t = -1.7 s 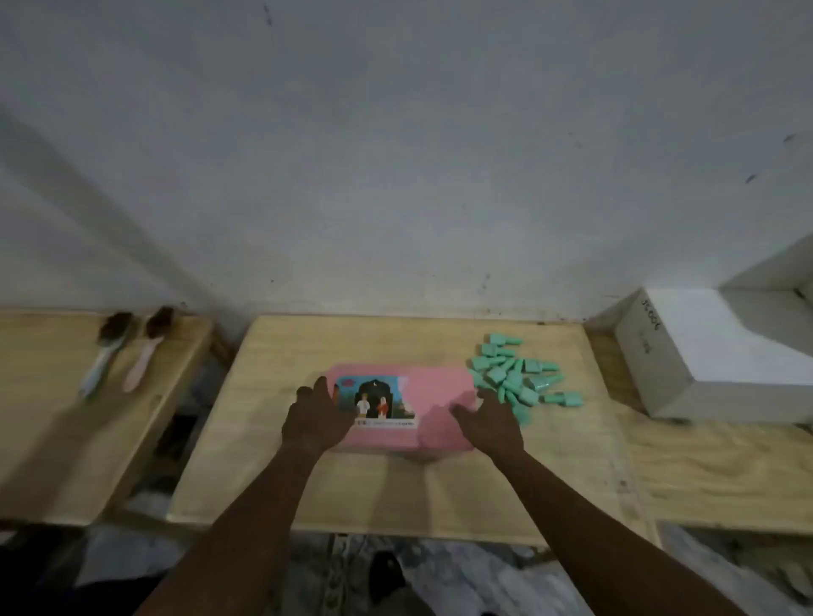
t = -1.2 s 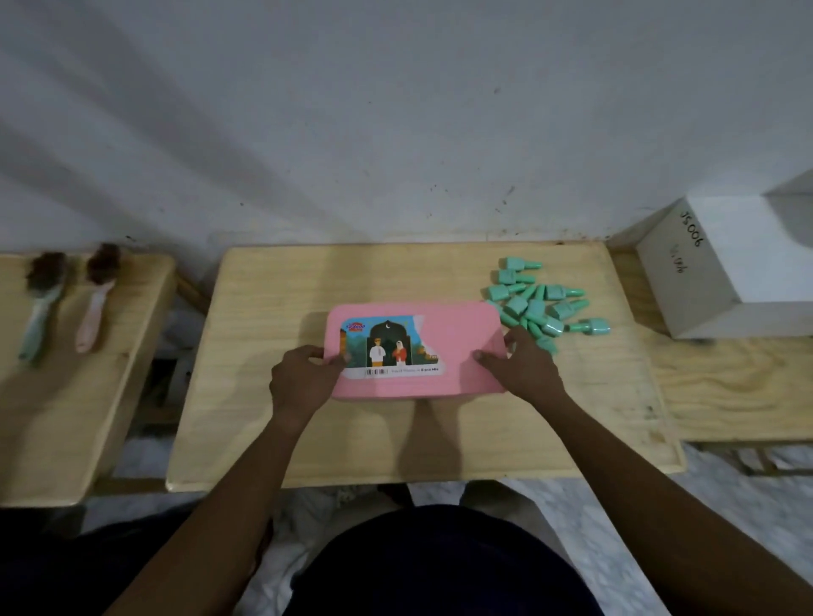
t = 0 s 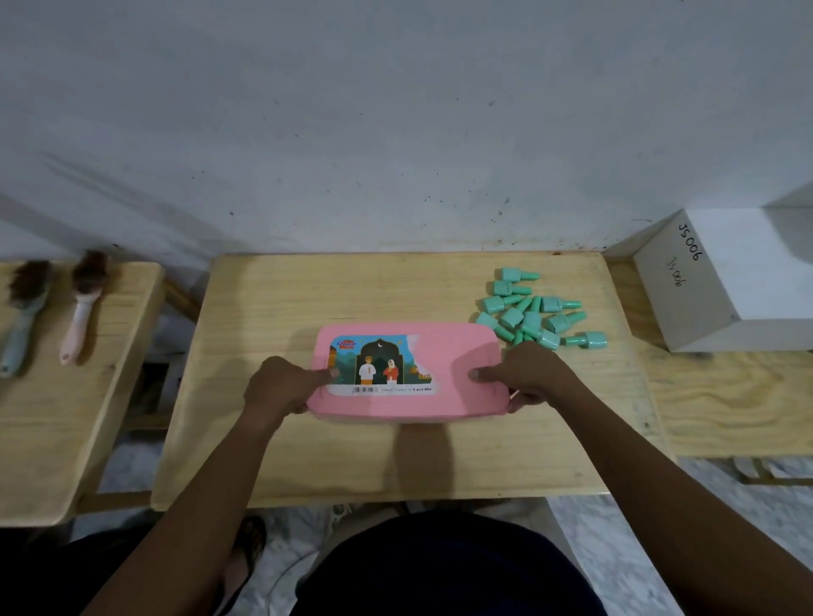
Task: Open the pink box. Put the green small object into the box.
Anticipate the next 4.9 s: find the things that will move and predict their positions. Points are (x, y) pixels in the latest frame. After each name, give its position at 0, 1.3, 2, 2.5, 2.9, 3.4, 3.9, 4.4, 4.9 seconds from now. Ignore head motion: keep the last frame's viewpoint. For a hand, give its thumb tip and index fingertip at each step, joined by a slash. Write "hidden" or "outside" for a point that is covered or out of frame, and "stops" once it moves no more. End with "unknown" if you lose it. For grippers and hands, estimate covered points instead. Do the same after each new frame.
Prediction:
pink lid with picture label: (409, 370) (393, 287) stops
small green bottle: (508, 288) (508, 288) (508, 288) (508, 288) (508, 288) (520, 288) (506, 252) (445, 330) (458, 341)
small green bottle: (556, 304) (556, 304) (556, 304) (556, 304) (556, 304) (555, 303) (546, 291) (485, 333) (471, 345)
left hand: (338, 371)/(312, 396) (346, 294)/(337, 290) (383, 338)/(379, 312) (487, 320)/(482, 313) (521, 290)/(523, 281) (519, 282)/(521, 280) (502, 254)/(512, 249) (446, 328)/(444, 316) (457, 347)/(461, 339)
right hand: (471, 379)/(496, 380) (450, 300)/(467, 293) (471, 328)/(472, 317) (544, 336)/(540, 325) (576, 312)/(566, 300) (578, 300)/(564, 294) (564, 288)/(558, 283) (491, 331)/(490, 321) (482, 340)/(478, 333)

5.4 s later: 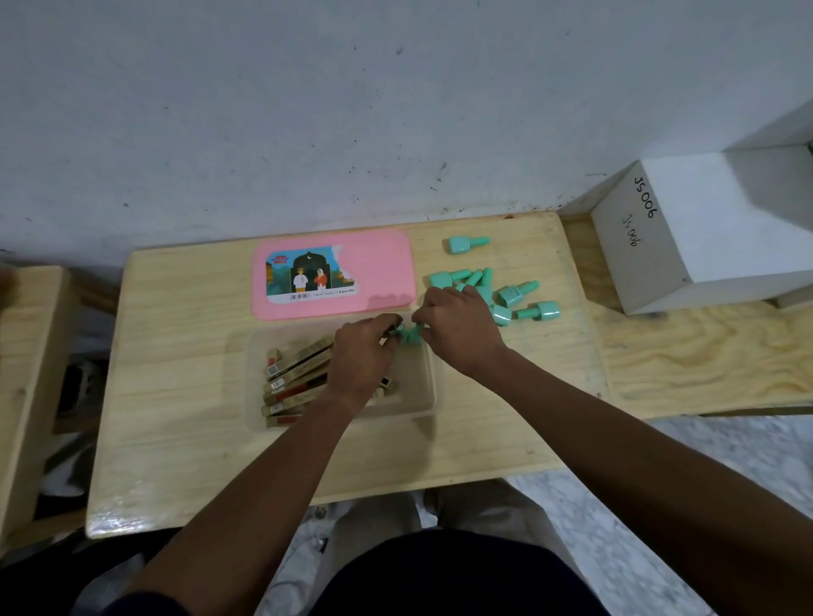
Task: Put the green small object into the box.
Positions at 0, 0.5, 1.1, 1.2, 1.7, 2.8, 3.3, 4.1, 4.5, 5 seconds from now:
small green bottle: (445, 278) (445, 278) (445, 278) (445, 278) (456, 272) (390, 327) (396, 346) (400, 335) (397, 337) hidden
small green bottle: (463, 291) (463, 291) (463, 291) (463, 291) (466, 292) (437, 330) (413, 339) (416, 335) (416, 336) hidden
left hand: (395, 335)/(400, 319) (391, 339)/(395, 321) (446, 280)/(448, 266) (456, 272)/(458, 258) (455, 271)/(463, 263) (385, 316)/(389, 303) (387, 352)/(398, 335) (395, 347)/(404, 330) (399, 350)/(401, 327) (464, 283)/(465, 273)
right hand: (429, 328)/(425, 324) (430, 328)/(426, 323) (489, 287)/(483, 277) (491, 279)/(483, 269) (486, 269)/(472, 270) (450, 311)/(458, 315) (424, 342)/(433, 335) (415, 332)/(427, 323) (413, 336)/(430, 323) (498, 290)/(501, 290)

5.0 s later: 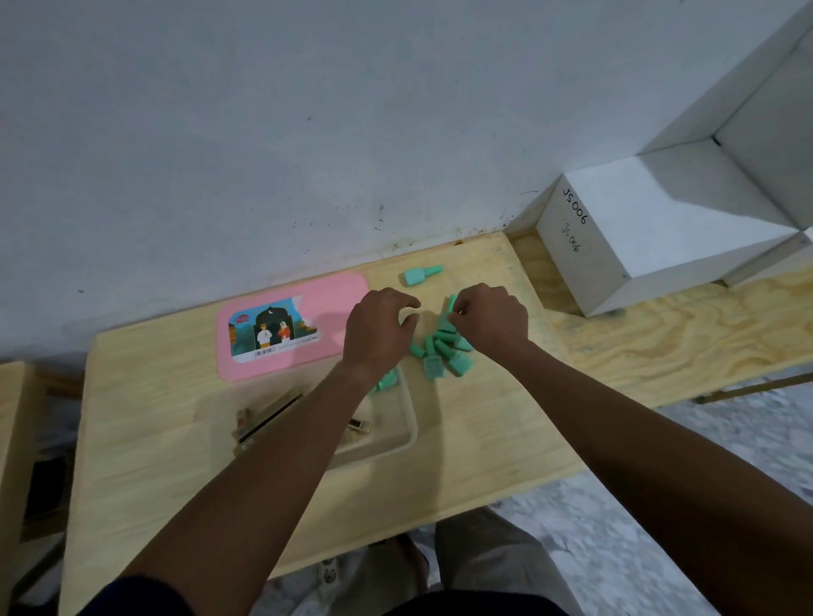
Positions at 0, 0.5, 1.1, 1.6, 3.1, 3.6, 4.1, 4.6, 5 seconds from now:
small green bottle: (418, 274) (435, 269) (400, 266) (351, 352) (363, 395) (357, 395) hidden hidden hidden
small green bottle: (448, 316) (459, 297) (453, 287) (402, 349) (380, 389) (381, 394) hidden hidden hidden
small green bottle: (501, 329) (501, 329) (501, 329) (501, 329) (501, 329) (501, 329) (501, 329) (496, 335) (504, 309)
left hand: (416, 313)/(417, 303) (431, 272)/(438, 256) (397, 258)/(402, 243) (344, 333)/(345, 317) (361, 396)/(371, 380) (372, 398)/(368, 372) (461, 328)/(466, 316) (485, 297)/(490, 292) (470, 292)/(468, 281)
right hand: (451, 314)/(456, 313) (444, 294)/(461, 293) (455, 275)/(453, 270) (419, 331)/(418, 323) (394, 387)/(391, 376) (396, 382)/(397, 363) (497, 335)/(488, 324) (498, 340)/(496, 327) (510, 305)/(509, 300)

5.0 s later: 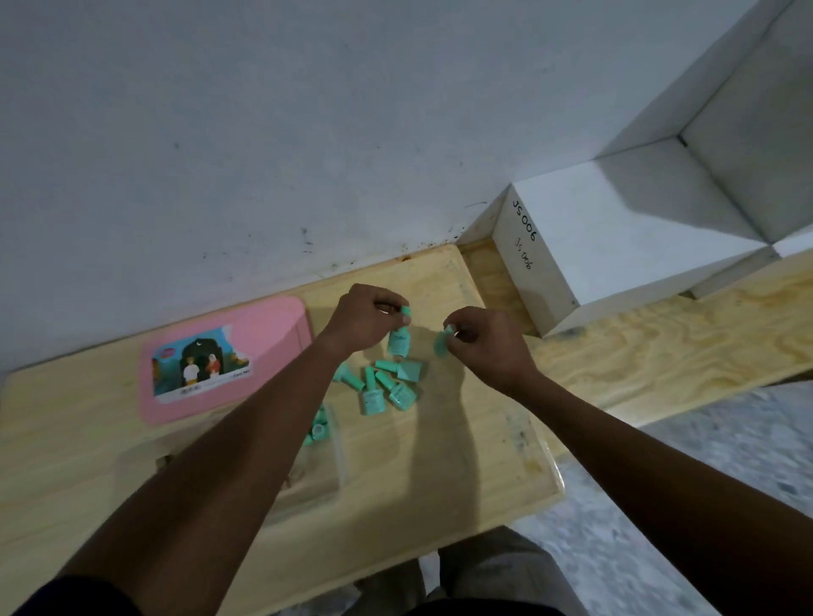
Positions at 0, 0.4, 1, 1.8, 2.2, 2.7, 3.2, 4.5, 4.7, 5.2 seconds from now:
small green bottle: (400, 337) (304, 409) (270, 472) (296, 459) (295, 463) (289, 456) stops
small green bottle: (443, 340) (355, 409) (307, 458) (319, 448) (319, 449) (324, 445) stops
small green bottle: (347, 375) (347, 375) (347, 375) (347, 375) (347, 375) (347, 375) hidden (278, 448) (272, 460) (287, 481)
small green bottle: (405, 370) (405, 370) (405, 370) (405, 370) (405, 370) (397, 368) (390, 367) (328, 417) (325, 430) (316, 468)
left hand: (406, 322)/(405, 309) (303, 397)/(299, 377) (263, 479)/(257, 457) (288, 466)/(290, 444) (288, 473)/(294, 455) (297, 456)/(288, 432) (342, 379)/(356, 376) (261, 431)/(274, 411) (250, 449)/(259, 429) (283, 481)/(279, 460)
right hand: (448, 337)/(447, 331) (375, 402)/(373, 389) (316, 467)/(305, 453) (318, 449)/(306, 436) (318, 452)/(305, 439) (329, 421)/(334, 407) (385, 371)/(390, 360) (329, 416)/(324, 410) (326, 437)/(326, 426) (322, 473)/(310, 462)

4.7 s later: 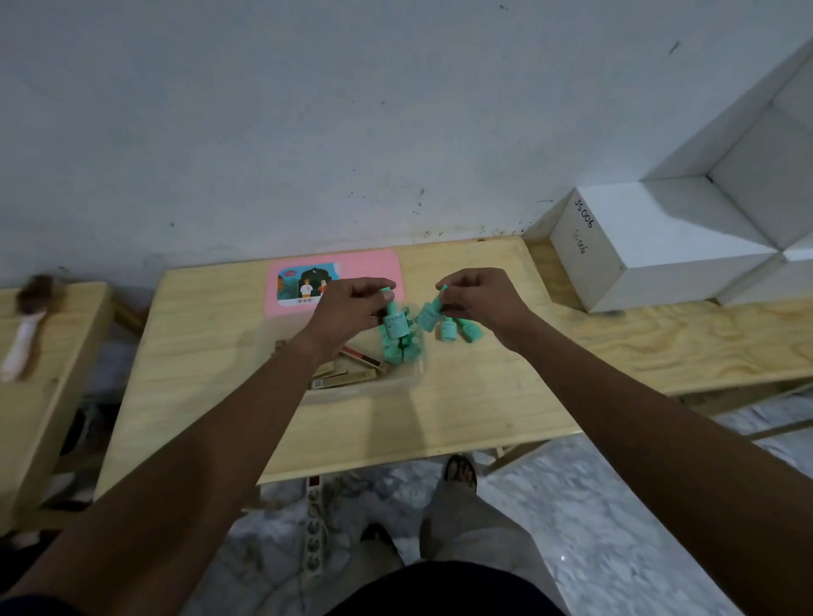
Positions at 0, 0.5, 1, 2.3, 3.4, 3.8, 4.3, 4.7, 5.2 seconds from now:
small green bottle: (395, 319) (390, 354) (394, 354) (393, 356) hidden hidden (397, 351) stops
small green bottle: (431, 312) (410, 351) (409, 355) (409, 356) (411, 359) (411, 359) (411, 359) hidden hidden
small green bottle: (448, 329) (448, 329) (448, 329) (448, 329) (448, 329) (447, 330) (449, 306) (402, 326) (389, 359)
small green bottle: (469, 330) (469, 330) (469, 330) (469, 330) (469, 330) (471, 331) (475, 317) (431, 322) (412, 355)
left hand: (390, 297)/(395, 289) (392, 346)/(390, 332) (394, 356)/(396, 342) (383, 354)/(387, 343) (447, 302)/(447, 296) (450, 311)/(446, 300) (451, 291)/(444, 284) (406, 313)/(396, 304) (388, 354)/(384, 343)
right hand: (443, 300)/(441, 297) (424, 343)/(416, 334) (418, 348)/(411, 342) (416, 349)/(405, 346) (474, 313)/(470, 311) (454, 318)/(459, 308) (475, 305)/(477, 300) (437, 307)/(443, 300) (420, 348)/(415, 338)

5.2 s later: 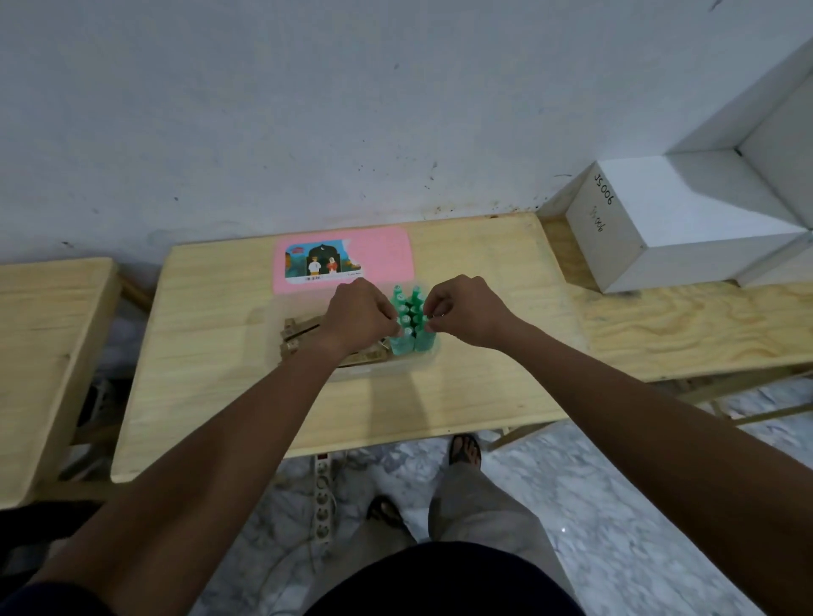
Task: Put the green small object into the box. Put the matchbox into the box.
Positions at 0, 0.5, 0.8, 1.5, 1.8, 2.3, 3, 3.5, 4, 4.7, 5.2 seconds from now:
slim gold box with red and black stripe: (362, 326) (362, 326) (362, 326) (362, 326) (362, 326) hidden hidden (379, 349) hidden hidden (365, 333)
left hand: (401, 335)/(396, 323) (412, 356)/(408, 347) (414, 356)/(410, 344) (359, 340)/(365, 337) (289, 335)/(275, 310) (264, 345)/(270, 339) (266, 350)/(276, 341) stops
right hand: (433, 329)/(428, 319) (429, 340)/(422, 336) (429, 344)/(421, 336) (402, 338)/(394, 339) (371, 332)/(366, 334) (333, 346)/(324, 329) (304, 344)/(301, 326) (309, 309)/(308, 298) (307, 342)/(305, 336) (285, 333)/(294, 327) (285, 330)/(290, 326)

